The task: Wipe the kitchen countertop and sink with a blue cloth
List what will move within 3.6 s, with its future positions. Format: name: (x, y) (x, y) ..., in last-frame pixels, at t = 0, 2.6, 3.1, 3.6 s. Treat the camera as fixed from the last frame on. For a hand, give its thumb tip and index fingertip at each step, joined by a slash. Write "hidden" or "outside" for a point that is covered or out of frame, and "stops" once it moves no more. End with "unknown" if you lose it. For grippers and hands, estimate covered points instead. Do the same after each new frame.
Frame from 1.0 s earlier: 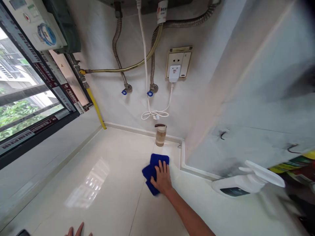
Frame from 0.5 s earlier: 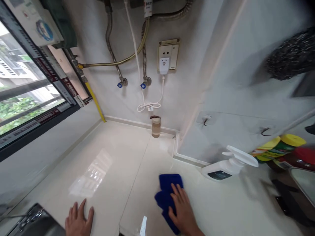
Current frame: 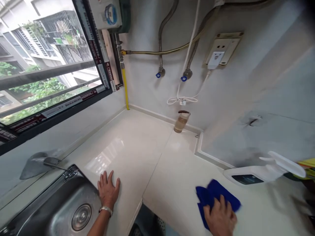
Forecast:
blue cloth: (216, 202) (267, 230) (267, 230) hidden
white spray bottle: (256, 174) (256, 174) (245, 170) (231, 175)
right hand: (199, 201)/(203, 191) (270, 186)/(283, 179) (248, 163)/(254, 163) (228, 164)/(228, 157)

